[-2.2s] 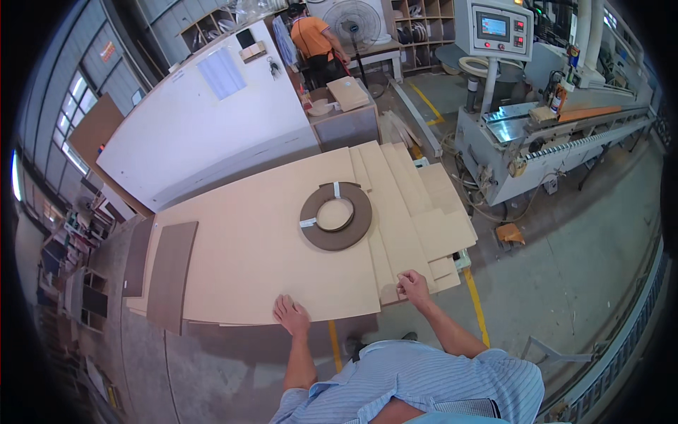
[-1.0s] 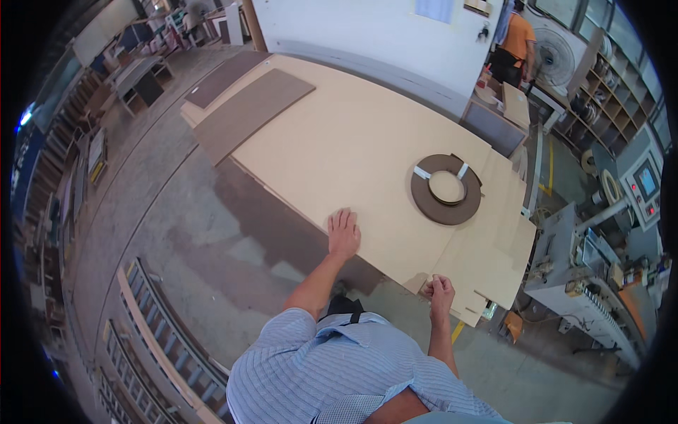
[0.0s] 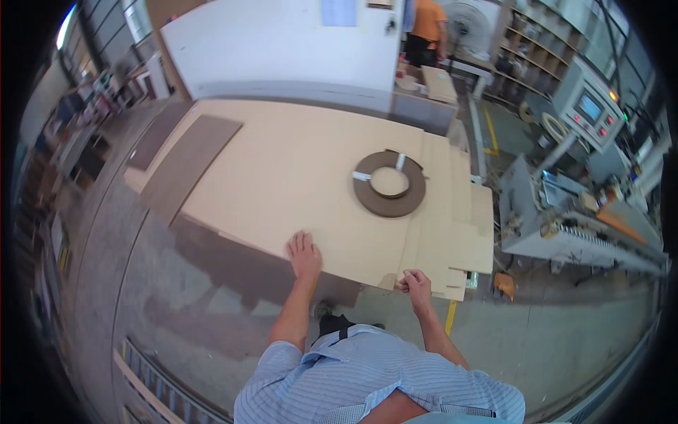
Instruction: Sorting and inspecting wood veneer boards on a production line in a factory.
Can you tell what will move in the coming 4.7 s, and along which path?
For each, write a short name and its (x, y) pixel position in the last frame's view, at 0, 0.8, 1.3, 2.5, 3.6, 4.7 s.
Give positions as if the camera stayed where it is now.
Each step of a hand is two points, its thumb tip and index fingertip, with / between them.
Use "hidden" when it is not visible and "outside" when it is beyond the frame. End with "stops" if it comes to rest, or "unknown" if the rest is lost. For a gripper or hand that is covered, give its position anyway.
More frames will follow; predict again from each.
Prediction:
left hand: (315, 248)/(309, 235) (308, 247)/(303, 235) (368, 236)/(357, 215) (378, 245)/(370, 232) (373, 244)/(366, 233) (373, 245)/(365, 234)
right hand: (408, 272)/(406, 273) (433, 291)/(430, 292) (440, 282)/(436, 284) (453, 271)/(449, 272) (449, 274)/(445, 277) (452, 277)/(448, 281)

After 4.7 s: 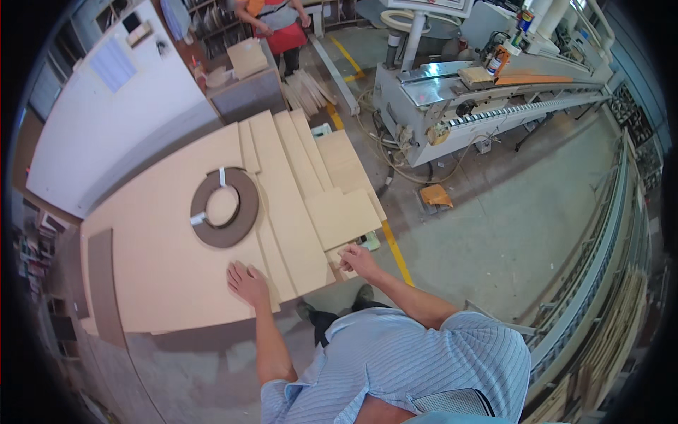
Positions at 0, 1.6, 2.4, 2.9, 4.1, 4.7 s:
left hand: (250, 270)/(236, 264) (112, 311)/(115, 310) (208, 293)/(191, 291) (204, 297)/(188, 296) (197, 292)/(186, 290) (228, 337)/(218, 335)
right hand: (341, 253)/(341, 257) (322, 249)/(322, 251) (329, 260)/(328, 262) (325, 262)/(326, 265) (299, 274)/(300, 277) (226, 294)/(229, 294)

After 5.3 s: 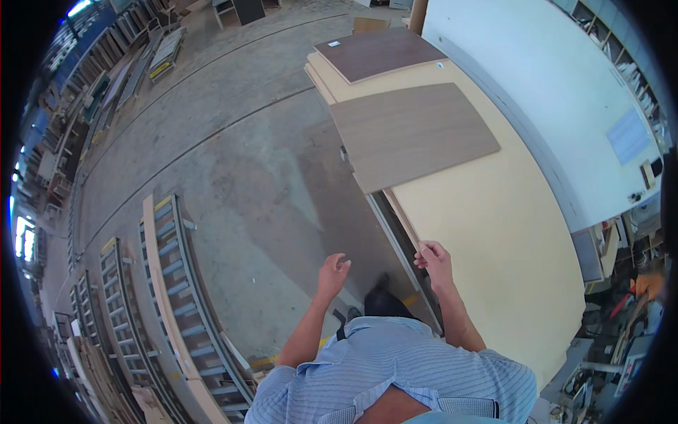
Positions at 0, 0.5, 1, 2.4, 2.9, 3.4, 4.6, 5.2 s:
dark brown veneer board with white label: (379, 53) (379, 53) (379, 53) (377, 55) (348, 53) (324, 60) (325, 171) (415, 279)
left hand: (349, 263)/(343, 255) (296, 185)/(294, 184) (284, 85)/(286, 88) (354, 56)/(352, 61) (327, 57)/(324, 61) (308, 61)/(307, 66) (355, 149)/(347, 154) (418, 241)/(406, 244)
right hand: (424, 245)/(420, 245) (371, 131)/(370, 133) (371, 105)/(375, 108) (379, 106)/(378, 117) (342, 109)/(340, 121) (323, 112)/(318, 125) (259, 269)/(266, 266) (326, 365)/(323, 359)

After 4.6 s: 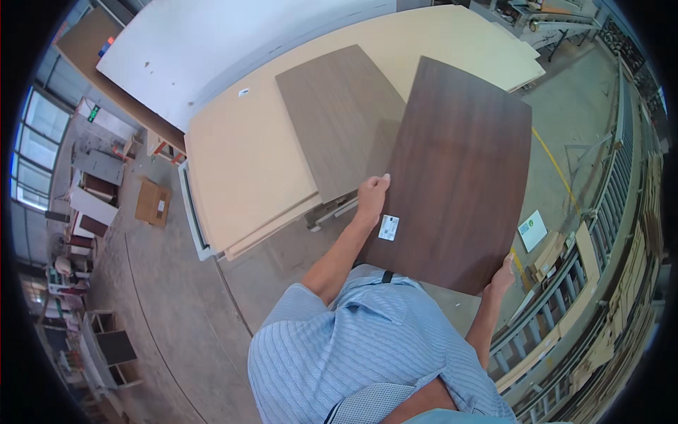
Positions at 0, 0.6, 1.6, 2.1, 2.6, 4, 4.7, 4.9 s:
dark brown veneer board with white label: (458, 178) (504, 121) (482, 57) (486, 47) (484, 41) (476, 34) stops
left hand: (386, 175)/(388, 186) (453, 125)/(453, 137) (452, 74)/(450, 80) (465, 67)/(460, 70) (470, 55)/(468, 60) (347, 219)/(357, 215) (366, 215)/(370, 213) (348, 224)/(352, 223)
right hand: (512, 253)/(500, 255) (555, 183)/(547, 193) (530, 82)/(530, 92) (527, 71)/(525, 78) (516, 62)/(516, 68) (392, 97)/(387, 92) (393, 94)/(389, 89) (393, 92)/(391, 87)

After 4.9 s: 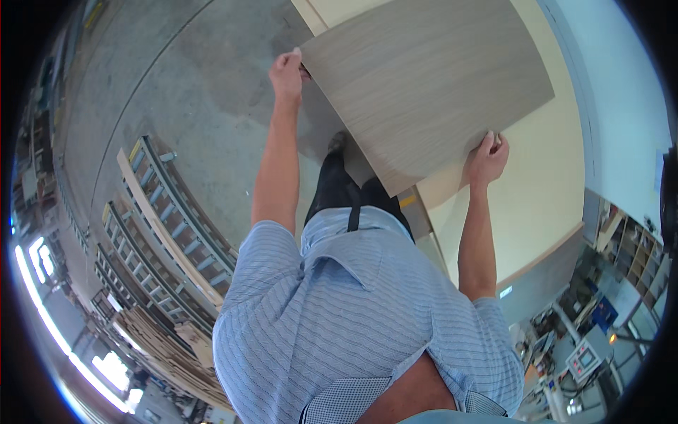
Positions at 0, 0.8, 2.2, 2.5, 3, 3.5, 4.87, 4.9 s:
left hand: (299, 52)/(304, 58) (320, 72)/(317, 72) (310, 74)/(295, 64) (311, 76)/(294, 61) (309, 72)/(292, 57) (325, 99)/(309, 72) unknown

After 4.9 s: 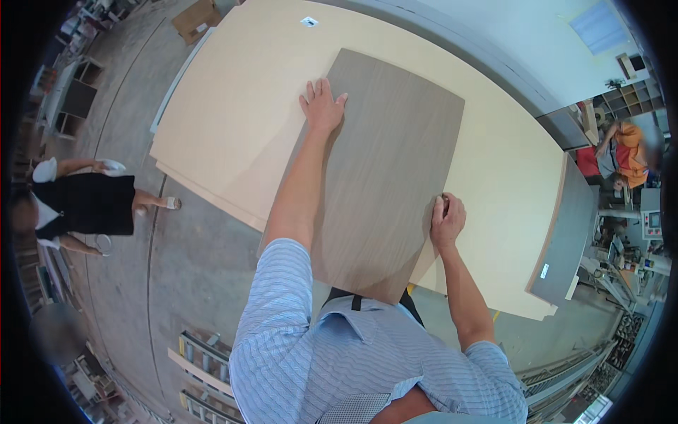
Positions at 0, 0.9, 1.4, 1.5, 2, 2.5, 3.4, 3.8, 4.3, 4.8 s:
right hand: (441, 200)/(445, 196) (436, 205)/(441, 199) (432, 200)/(434, 193) (430, 200)/(433, 192) (432, 207)/(435, 195) (427, 256)/(433, 240) (428, 257)/(434, 247) (426, 261)/(428, 254) (426, 263)/(426, 257) (423, 264)/(424, 258)

